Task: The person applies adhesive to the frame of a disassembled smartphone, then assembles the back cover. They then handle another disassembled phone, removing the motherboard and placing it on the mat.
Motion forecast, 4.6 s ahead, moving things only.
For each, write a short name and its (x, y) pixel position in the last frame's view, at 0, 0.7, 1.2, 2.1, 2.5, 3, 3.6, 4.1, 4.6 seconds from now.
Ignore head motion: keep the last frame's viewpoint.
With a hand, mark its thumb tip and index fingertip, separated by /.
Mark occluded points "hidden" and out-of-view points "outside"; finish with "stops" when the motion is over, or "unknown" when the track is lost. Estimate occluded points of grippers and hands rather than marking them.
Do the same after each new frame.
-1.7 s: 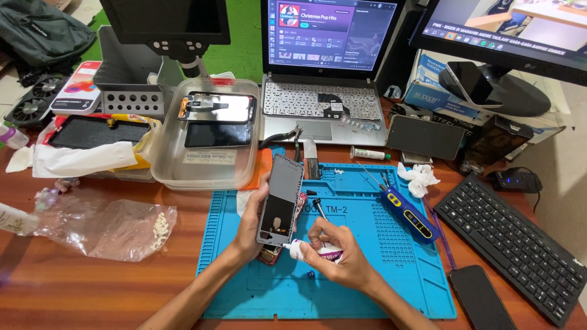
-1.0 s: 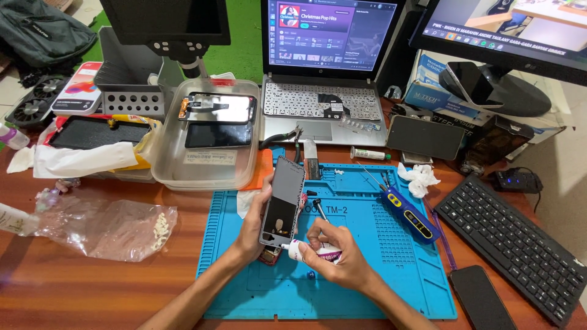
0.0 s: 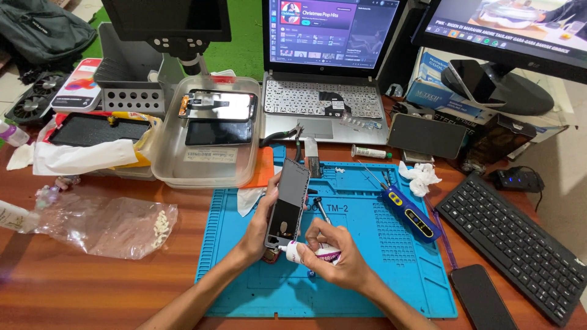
grey phone back cover: (288, 204) (290, 206) (291, 206) (291, 207) (293, 208) (295, 210) (296, 214) (300, 221) (301, 224)
white and purple glue tube: (311, 254) (308, 255) (308, 255) (306, 253) (308, 250) (309, 250) (311, 246) (314, 245) (316, 242)
left hand: (275, 190)/(291, 172) (276, 191)/(292, 172) (278, 192)/(291, 171) (276, 191)/(293, 171) (278, 191)/(297, 174) (280, 191)/(299, 176) (283, 195)/(305, 180) (287, 195)/(311, 185) (287, 197)/(315, 188)
right hand: (296, 252)/(313, 252) (293, 252)/(307, 253) (292, 251)/(308, 253) (292, 249)/(306, 251) (295, 247)/(308, 247) (296, 247)/(310, 247) (298, 244)/(314, 245) (302, 239)/(316, 246) (306, 236)/(322, 245)

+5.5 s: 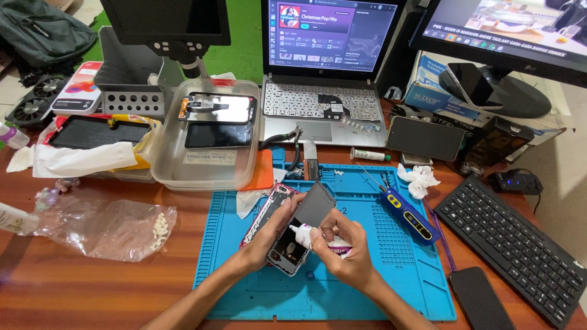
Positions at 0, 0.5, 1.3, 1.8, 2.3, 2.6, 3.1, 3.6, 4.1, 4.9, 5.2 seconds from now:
white and purple glue tube: (321, 241) (325, 236) (328, 235) (329, 233) (331, 231) (331, 230) (334, 228) (335, 227) (336, 226) (341, 223) (342, 222)
left hand: (289, 201)/(318, 194) (295, 205)/(316, 196) (295, 208)/(314, 197) (295, 208)/(313, 197) (296, 207)/(315, 198) (296, 208)/(314, 198) (297, 207)/(318, 200) (296, 207)/(317, 200) (296, 206)/(317, 200) (300, 207)/(322, 206) (300, 207)/(325, 205)
right hand: (310, 234)/(327, 243) (316, 230)/(328, 239) (319, 228)/(333, 237) (320, 228)/(335, 236) (322, 226)/(336, 233) (323, 226)/(335, 232) (327, 222)/(339, 229) (328, 223)/(340, 229) (330, 219)/(342, 228) (336, 216)/(344, 222) (336, 214)/(346, 222)

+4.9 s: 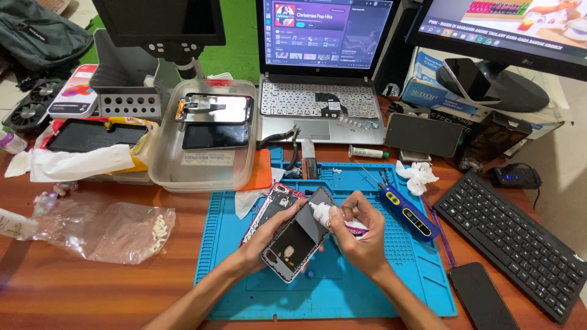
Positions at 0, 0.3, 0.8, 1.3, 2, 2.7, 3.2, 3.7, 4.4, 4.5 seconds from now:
white and purple glue tube: (338, 222) (339, 221) (343, 219) (347, 216) (350, 213) (353, 211) stops
right hand: (333, 215)/(342, 220) (333, 213)/(343, 220) (338, 210)/(347, 218) (340, 209)/(352, 217) (342, 204)/(356, 215) (346, 202)/(358, 210) stops

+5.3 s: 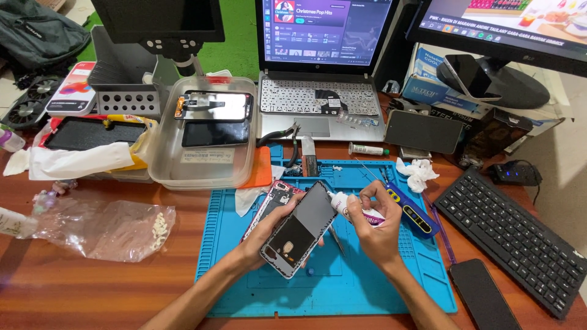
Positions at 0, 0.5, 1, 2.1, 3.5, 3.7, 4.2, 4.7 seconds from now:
grey phone back cover: (300, 230) (298, 229) (297, 227) (295, 221) (315, 234) (336, 243) (358, 249) (358, 249)
white and purple glue tube: (357, 209) (358, 209) (358, 209) (360, 209) (372, 179) (368, 177) (314, 205) (306, 209)
left hand: (294, 202)/(317, 197) (293, 200)/(316, 195) (293, 193)/(320, 192) (287, 187)/(318, 195) (309, 202)/(323, 192) (313, 223)/(321, 204) (306, 216)/(317, 190) (302, 213)/(315, 193)
right hand: (349, 201)/(360, 208) (351, 201)/(360, 208) (351, 196)/(364, 211) (351, 197)/(364, 211) (379, 191)/(379, 177) (372, 187)/(367, 175) (308, 228)/(321, 184) (301, 231)/(304, 198)

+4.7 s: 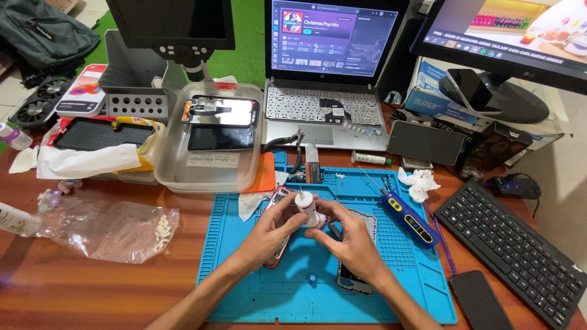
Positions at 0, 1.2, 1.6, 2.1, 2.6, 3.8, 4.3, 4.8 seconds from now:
white and purple glue tube: (310, 212) (311, 221) (280, 207) (283, 208) (284, 209) (298, 217) (303, 222) (302, 222)
small black glue cap: (315, 197) (315, 197) (315, 197) (315, 197) (312, 197) (341, 199) (341, 202) (342, 204)
left hand: (307, 216)/(319, 196) (313, 224)/(321, 209) (284, 192)/(301, 203) (307, 210)/(292, 229) (306, 218)/(300, 225) (312, 222)/(302, 219) (310, 233)/(305, 218) (311, 232)/(305, 217)
right hand: (305, 233)/(308, 202) (314, 226)/(316, 233) (314, 231)/(311, 219) (332, 202)/(326, 197) (316, 198)/(316, 197) (349, 199)/(343, 197) (344, 206)/(343, 202) (344, 208)/(343, 205)

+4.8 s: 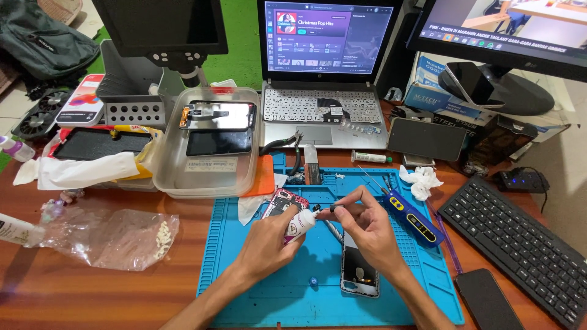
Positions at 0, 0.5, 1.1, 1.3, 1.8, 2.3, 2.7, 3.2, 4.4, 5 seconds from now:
white and purple glue tube: (297, 226) (298, 227) (299, 228) (298, 228) (299, 228) (298, 228) (300, 232) (301, 230) (305, 216) (344, 170)
small black glue cap: (332, 208) (332, 209) (333, 210) (332, 211) (333, 213) (319, 220) (321, 225) (321, 226) (332, 216) (369, 190)
left hand: (307, 236)/(300, 221) (305, 236)/(297, 224) (306, 236)/(298, 223) (306, 237)/(299, 222) (304, 237)/(299, 223) (299, 237)/(297, 217) (299, 239)/(297, 220) (297, 239)/(298, 216) (298, 230)/(291, 193) (286, 218)/(270, 186)
right hand: (337, 211)/(336, 208) (336, 213)/(336, 210) (337, 214)/(339, 211) (337, 214)/(339, 212) (336, 216)/(339, 214) (321, 224)/(317, 218) (321, 224)/(326, 233) (320, 226)/(324, 230) (335, 219)/(331, 215) (371, 186)/(374, 175)

